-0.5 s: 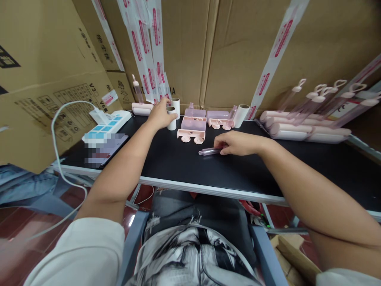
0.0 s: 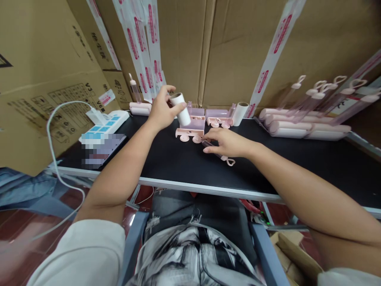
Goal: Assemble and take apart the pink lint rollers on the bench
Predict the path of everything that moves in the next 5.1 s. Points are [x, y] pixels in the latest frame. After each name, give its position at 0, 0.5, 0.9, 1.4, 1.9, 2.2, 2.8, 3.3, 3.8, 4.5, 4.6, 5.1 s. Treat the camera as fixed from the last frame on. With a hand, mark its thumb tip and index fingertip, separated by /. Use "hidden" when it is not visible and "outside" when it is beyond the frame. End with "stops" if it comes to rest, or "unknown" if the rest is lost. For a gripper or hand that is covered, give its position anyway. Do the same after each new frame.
clear purple handle with pink loop: [217, 152] [226, 151] stops
white lint roll: [181, 110] [196, 125] [198, 127] [198, 125] [200, 129] [200, 129] [200, 130] [199, 122] [217, 110] [226, 105] [223, 107] [208, 119]
pink round end cap: [197, 139] [197, 139] [197, 139] [197, 139] [197, 139] [197, 139] [197, 139] [206, 134] [219, 125] [247, 105] [244, 106] [229, 118]
pink round end cap: [185, 138] [185, 138] [185, 138] [185, 138] [185, 138] [185, 138] [185, 138] [185, 138] [185, 137] [186, 120] [184, 118] [186, 122]
left hand: [184, 107]/[176, 90] [199, 125]/[197, 108] [201, 127]/[199, 109] [200, 126]/[198, 109] [201, 130]/[199, 111] [202, 130]/[200, 112] [201, 134]/[201, 119] [201, 115]/[192, 114] [187, 139]/[184, 138] [195, 127]/[190, 119] [194, 123]/[189, 114] [189, 92]/[197, 112]
right hand: [204, 151]/[200, 143] [223, 149]/[221, 145] [219, 149]/[221, 145] [216, 145]/[220, 143] [215, 144]/[219, 142] [215, 144]/[219, 142] [215, 144]/[219, 141] [205, 144]/[199, 120] [212, 125]/[211, 109] [243, 99]/[229, 93] [243, 100]/[225, 96] [226, 114]/[217, 112]

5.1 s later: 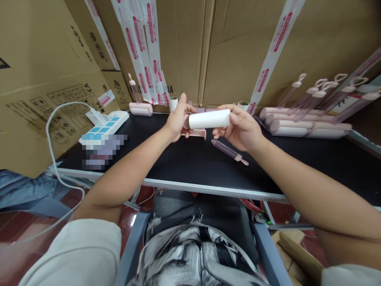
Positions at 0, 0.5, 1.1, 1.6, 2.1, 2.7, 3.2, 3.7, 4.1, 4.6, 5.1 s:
white lint roll: [209, 119] [203, 124] [207, 138] [238, 105] [231, 112] [211, 129] [210, 133] [211, 131] [214, 123] [217, 120] [217, 118]
pink roller frame: [195, 133] [195, 133] [197, 133] [197, 134] [194, 115] [209, 111] [213, 115] [203, 121] [203, 117] [202, 118] [207, 119]
pink round end cap: [230, 118] [223, 125] [220, 150] [257, 106] [257, 102] [222, 121] [216, 127] [212, 132] [215, 122] [216, 119] hidden
pink round end cap: [187, 122] [183, 123] [191, 128] [198, 126] [206, 123] hidden hidden hidden hidden hidden hidden
left hand: [189, 92]/[197, 112] [197, 91]/[202, 109] [184, 93]/[204, 95] [195, 135]/[193, 133] [199, 106]/[196, 114] [206, 107]/[207, 113] [213, 107]/[209, 117] [221, 130]/[204, 123] [216, 127]/[206, 118] [218, 128]/[204, 116] [217, 135]/[212, 107]
right hand: [227, 114]/[217, 112] [220, 126]/[212, 119] [217, 159]/[195, 121] [263, 94]/[226, 96] [254, 90]/[208, 113] [224, 108]/[196, 126] [222, 110]/[198, 128] unknown

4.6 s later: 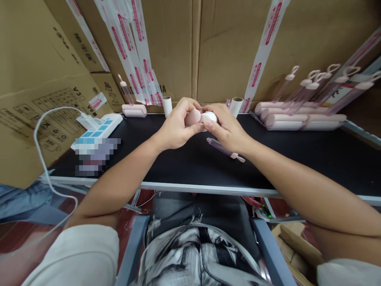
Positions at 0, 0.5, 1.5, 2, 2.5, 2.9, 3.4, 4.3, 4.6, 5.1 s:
clear purple handle with pink loop: [223, 149] [223, 149] [212, 143] [201, 133] [202, 135] [204, 136] [218, 111] [211, 123] stops
white lint roll: [209, 118] [211, 116] [178, 118] [177, 127] [182, 128] [187, 129] [205, 93] [195, 111] [195, 113] [194, 116]
pink roller frame: [193, 118] [198, 118] [180, 117] [188, 130] [190, 131] [193, 133] [216, 99] [204, 116] [203, 117] [202, 119]
translucent purple roller cover: [192, 124] [192, 124] [192, 124] hidden hidden hidden [190, 125] [185, 104] [187, 107] [189, 112]
left hand: [209, 127]/[196, 116] [210, 134]/[204, 105] [176, 84]/[190, 106] [198, 101]/[194, 118] [206, 111]/[197, 116] [209, 116]/[197, 119] [186, 130]/[189, 119] [185, 115]/[186, 106] [186, 118]/[187, 105] [187, 124]/[189, 108]

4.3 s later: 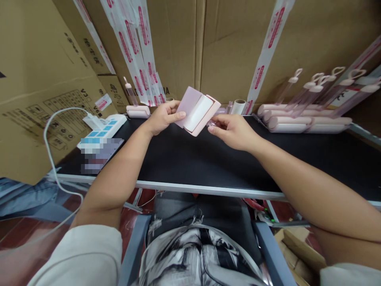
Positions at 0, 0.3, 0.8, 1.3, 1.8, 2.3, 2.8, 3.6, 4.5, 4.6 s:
clear purple handle with pink loop: [213, 124] [213, 125] [213, 126] [218, 135] [177, 92] [155, 86] stops
white lint roll: [198, 113] [198, 115] [197, 118] [198, 115] [182, 124] [157, 112] [162, 114] stops
white lint roll: [169, 108] [169, 108] [169, 108] [169, 108] [169, 108] [169, 108] [169, 108] [169, 108] [176, 118] [175, 119]
pink roller frame: [207, 118] [206, 119] [205, 121] [205, 119] [182, 115] [158, 106] [163, 108] [156, 108] stops
translucent purple roller cover: [189, 106] [191, 108] [192, 113] [195, 114] [182, 126] [157, 114] [162, 115] stops
left hand: [188, 117]/[189, 108] [189, 119]/[190, 106] [190, 125]/[192, 110] [202, 128]/[200, 105] [185, 117]/[180, 109] [162, 100]/[153, 97] [164, 105]/[158, 100] [175, 93]/[171, 86] [173, 116]/[169, 112] [174, 118]/[169, 114]
right hand: [210, 129]/[214, 132] [209, 130]/[213, 132] [208, 132]/[209, 133] [203, 130]/[209, 133] [209, 109]/[202, 123] [201, 123]/[200, 127] [199, 130]/[199, 131] [197, 138]/[197, 135] [212, 128]/[212, 132] [212, 128]/[213, 131]

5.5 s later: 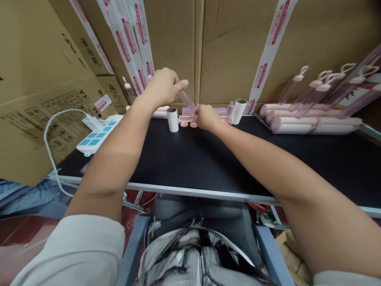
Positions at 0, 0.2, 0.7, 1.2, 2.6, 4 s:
clear purple handle tube: [186, 98] [180, 101] [192, 118] [196, 132] [197, 145] [192, 148]
pink loop cap: hidden [202, 107] [214, 119] [209, 128] [208, 144] [210, 147]
left hand: [186, 86]/[178, 94] [171, 90]/[166, 96] [184, 113]/[177, 116] [197, 135]/[191, 140] [198, 145]/[196, 140] [173, 108]/[171, 107]
right hand: [195, 118]/[195, 118] [202, 107]/[208, 110] [207, 122]/[220, 121] [204, 132]/[205, 129] [207, 140]/[206, 142] [196, 126]/[198, 125]

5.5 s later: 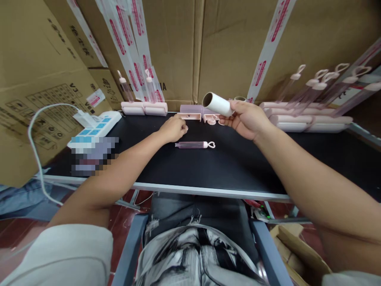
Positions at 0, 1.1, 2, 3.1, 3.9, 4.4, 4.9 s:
white lint roll: [218, 104] [197, 121] [209, 120] [218, 113] [213, 117] [212, 125] [211, 122]
pink roller frame: [190, 116] [190, 116] [190, 116] [189, 107] [204, 102] [213, 104] [198, 117]
pink round end cap: [185, 128] [181, 122] hidden [195, 121] hidden hidden hidden
pink round end cap: [232, 108] [214, 121] [218, 125] [240, 105] [229, 107] [220, 117] [212, 120]
left hand: [186, 130]/[184, 132] [176, 96]/[195, 114] [189, 95]/[197, 100] [186, 93]/[195, 103] [208, 100]/[207, 102] [217, 111]/[213, 106] [212, 131]/[200, 119]
right hand: [227, 102]/[226, 104] [204, 123]/[209, 117] [215, 126]/[208, 107] [241, 89]/[203, 112] [230, 94]/[201, 116] [223, 101]/[202, 115] [204, 124]/[201, 119]

